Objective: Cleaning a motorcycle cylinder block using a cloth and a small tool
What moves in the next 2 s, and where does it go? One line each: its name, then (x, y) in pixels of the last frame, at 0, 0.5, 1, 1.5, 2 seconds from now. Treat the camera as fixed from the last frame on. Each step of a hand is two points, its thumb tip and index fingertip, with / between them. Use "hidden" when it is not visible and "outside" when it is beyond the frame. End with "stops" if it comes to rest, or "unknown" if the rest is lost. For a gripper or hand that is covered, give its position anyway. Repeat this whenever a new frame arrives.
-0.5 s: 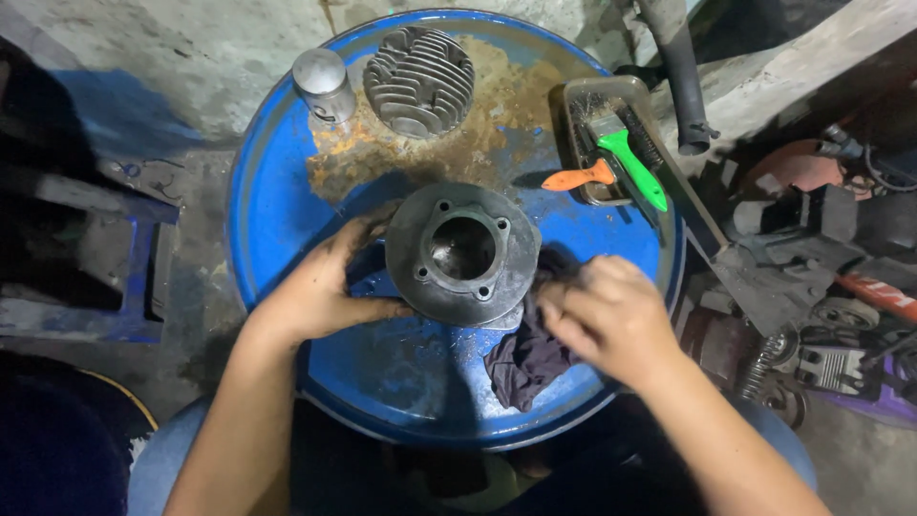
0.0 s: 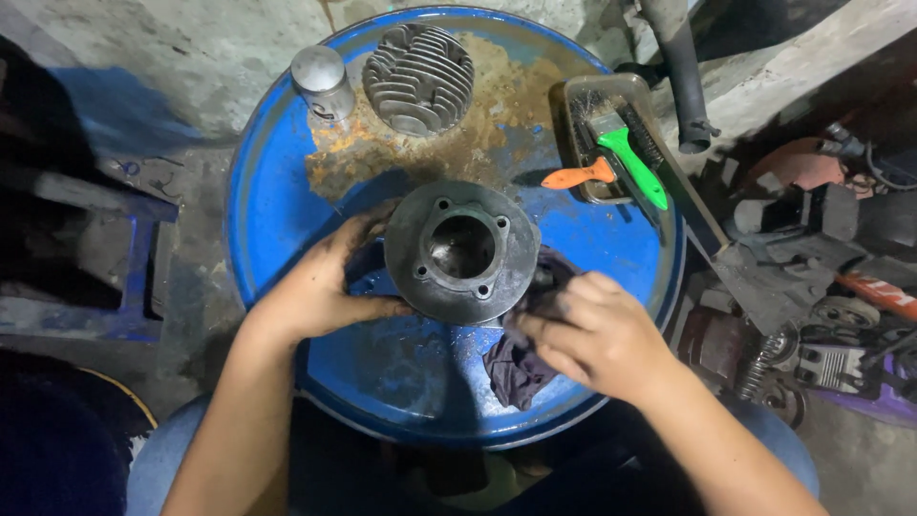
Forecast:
right hand: (531, 335)/(517, 324) (537, 329)/(525, 322) (548, 321)/(535, 312) (566, 312)/(543, 290) (558, 301)/(533, 285)

